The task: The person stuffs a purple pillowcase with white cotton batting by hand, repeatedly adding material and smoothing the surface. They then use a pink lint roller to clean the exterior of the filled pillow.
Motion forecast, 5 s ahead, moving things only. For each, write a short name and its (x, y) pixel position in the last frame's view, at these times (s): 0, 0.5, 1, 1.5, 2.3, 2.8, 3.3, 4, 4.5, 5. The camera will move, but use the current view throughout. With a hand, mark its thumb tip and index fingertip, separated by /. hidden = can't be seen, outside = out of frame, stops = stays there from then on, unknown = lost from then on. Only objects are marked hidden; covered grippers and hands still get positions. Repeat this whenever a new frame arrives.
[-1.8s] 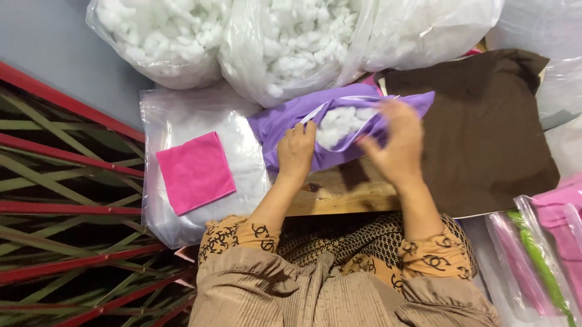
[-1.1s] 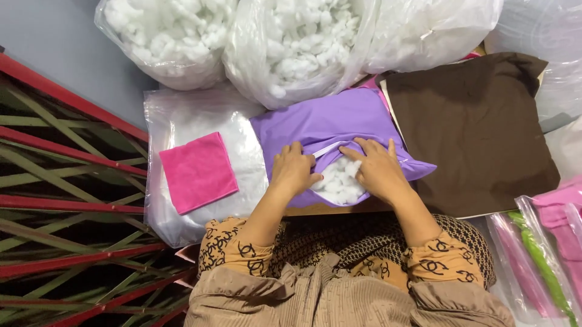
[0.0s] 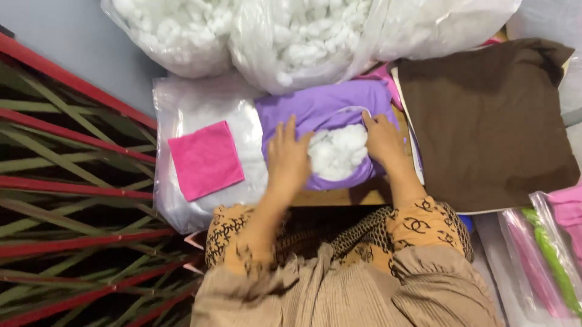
purple pillowcase: (327, 134) (331, 139) (326, 141) (329, 146) stops
clump of white cotton batting: hidden hidden hidden hidden (319, 34) (328, 33) (319, 28) (315, 46) (316, 47) (303, 81)
left hand: (305, 159)/(312, 137) (325, 147)/(323, 126) (328, 163)/(322, 138) (319, 72)/(309, 35) (306, 66)/(299, 55) (317, 47)/(315, 38) (306, 25)/(295, 11) (295, 47)/(304, 48) (300, 66)/(301, 35) (279, 128)/(268, 113)
right hand: (364, 133)/(364, 114) (333, 140)/(329, 122) (338, 147)/(335, 127) (336, 73)/(336, 42) (332, 62)/(338, 42) (344, 36)/(339, 29) (333, 45)/outside (323, 53)/(326, 47) (331, 57)/(326, 24) (320, 106)/(324, 60)

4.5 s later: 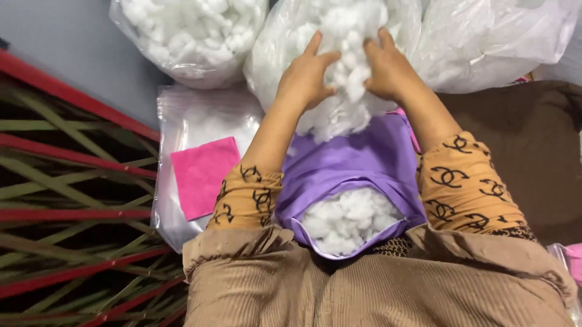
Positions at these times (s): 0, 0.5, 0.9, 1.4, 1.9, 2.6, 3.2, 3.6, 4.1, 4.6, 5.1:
purple pillowcase: (350, 182) (350, 182) (350, 182) (350, 182) (350, 182) (350, 182) (343, 177) (344, 181) (346, 178) (338, 158) (337, 161)
clump of white cotton batting: (351, 71) (330, 103) (353, 46) (344, 58) outside (362, 212) (346, 205) (343, 211) hidden hidden hidden
left hand: (333, 91)/(337, 57) (297, 148)/(286, 131) (330, 58)/(336, 41) (324, 66)/(328, 68) (335, 20)/outside (354, 218)/(363, 196) (338, 211)/(346, 205) (348, 225)/(325, 226) (335, 228)/(340, 204) (338, 195)/(345, 175) (351, 200)/(348, 180)
right hand: (366, 83)/(364, 46) (347, 133)/(358, 85) (383, 37)/(371, 20) (355, 56)/(359, 59) outside (382, 204)/(378, 199) (338, 217)/(339, 207) (353, 208)/(355, 199) (366, 228)/(366, 219) (372, 166)/(369, 152) (370, 173)/(364, 154)

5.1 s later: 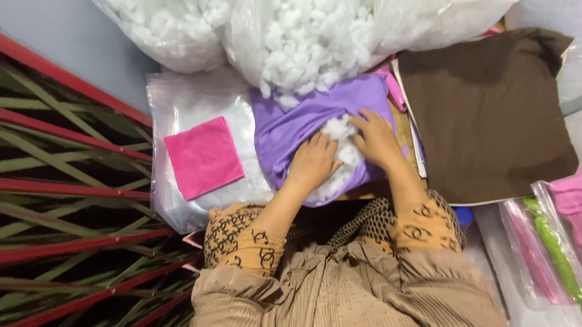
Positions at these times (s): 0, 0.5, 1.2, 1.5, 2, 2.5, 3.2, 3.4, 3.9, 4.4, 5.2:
purple pillowcase: (323, 129) (324, 132) (324, 131) (323, 130) (332, 123) (330, 122) (327, 126) (327, 126) (327, 126) (336, 128) (335, 129)
clump of white cotton batting: hidden hidden hidden hidden hidden (296, 75) (295, 71) (307, 57) (323, 132) (352, 142) (341, 148)
left hand: (340, 164)/(335, 145) (313, 165)/(306, 158) (317, 169)/(315, 164) (314, 173)/(311, 140) (330, 162)/(326, 142) (327, 157)/(317, 153) (290, 80)/(287, 64) (297, 67)/(292, 58) (335, 146)/(305, 112) (328, 160)/(343, 151) (303, 188)/(304, 178)
right hand: (356, 138)/(348, 120) (334, 143)/(322, 123) (323, 167)/(316, 139) (330, 151)/(319, 132) (340, 153)/(328, 128) (359, 144)/(337, 123) (300, 66)/(299, 63) (323, 51)/(316, 39) (346, 142)/(338, 136) (371, 157)/(367, 134) (318, 178)/(311, 152)

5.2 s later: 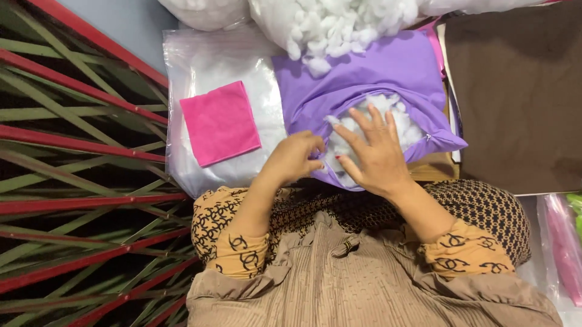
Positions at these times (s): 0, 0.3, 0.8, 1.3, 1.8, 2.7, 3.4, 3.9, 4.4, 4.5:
purple pillowcase: (362, 102) (362, 100) (365, 101) (361, 100) (365, 102) (372, 104) (378, 103) (374, 114) stops
left hand: (321, 164)/(322, 153) (315, 165)/(318, 162) (364, 152)/(375, 123) (343, 147)/(339, 140) (377, 158)/(379, 124) (396, 158)/(395, 133) (290, 144)/(293, 139) (379, 157)/(379, 151) (418, 141)/(417, 137) (418, 141)/(416, 139)
right hand: (338, 154)/(334, 126) (339, 143)/(331, 131) (364, 146)/(368, 120) (376, 139)/(377, 115) (375, 148)/(381, 112) (461, 137)/(459, 129) (489, 107)/(486, 99) (451, 130)/(450, 122) (443, 145)/(441, 139) (445, 146)/(442, 140)

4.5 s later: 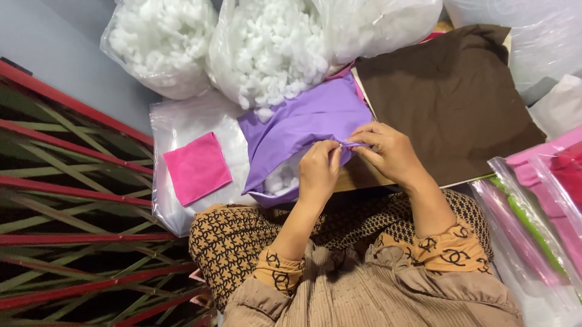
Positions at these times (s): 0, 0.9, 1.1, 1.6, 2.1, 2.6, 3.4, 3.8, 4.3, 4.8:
purple pillowcase: (305, 136) (309, 137) (311, 147) (314, 144) (312, 148) (316, 143) (311, 140) (311, 146) (303, 139) (285, 109)
left hand: (339, 149)/(337, 147) (229, 182)/(229, 186) (274, 182)/(262, 176) (316, 176)/(303, 159) (309, 159)/(305, 147) (311, 143)/(295, 127) (322, 177)/(310, 158) (319, 224)/(315, 187) (309, 171)/(304, 157) (212, 95)/(212, 72)
right hand: (352, 147)/(349, 143) (394, 120)/(391, 117) (407, 146)/(383, 129) (325, 162)/(332, 141) (327, 147)/(334, 128) (311, 130)/(317, 111) (326, 175)/(323, 155) (342, 216)/(329, 178) (345, 172)/(327, 151) (336, 68)/(331, 57)

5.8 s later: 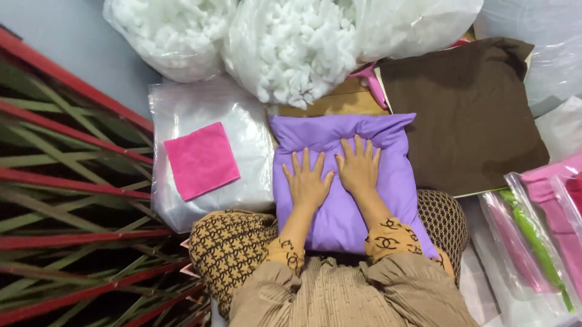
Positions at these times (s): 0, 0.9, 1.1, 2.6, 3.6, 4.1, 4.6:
purple pillowcase: (346, 182) (337, 172) (340, 174) (345, 165) (334, 128) (336, 135) (334, 119)
left hand: (332, 173)/(322, 155) (317, 138)/(302, 123) (325, 139)/(312, 120) (324, 133)/(322, 118) (312, 85)/(294, 64) (343, 190)/(328, 182) (306, 129)/(309, 131)
right hand: (337, 155)/(344, 141) (327, 139)/(328, 122) (335, 137)/(336, 124) (341, 120)/(352, 94) (371, 135)/(371, 108) (364, 212)/(350, 178) (330, 171)/(333, 133)

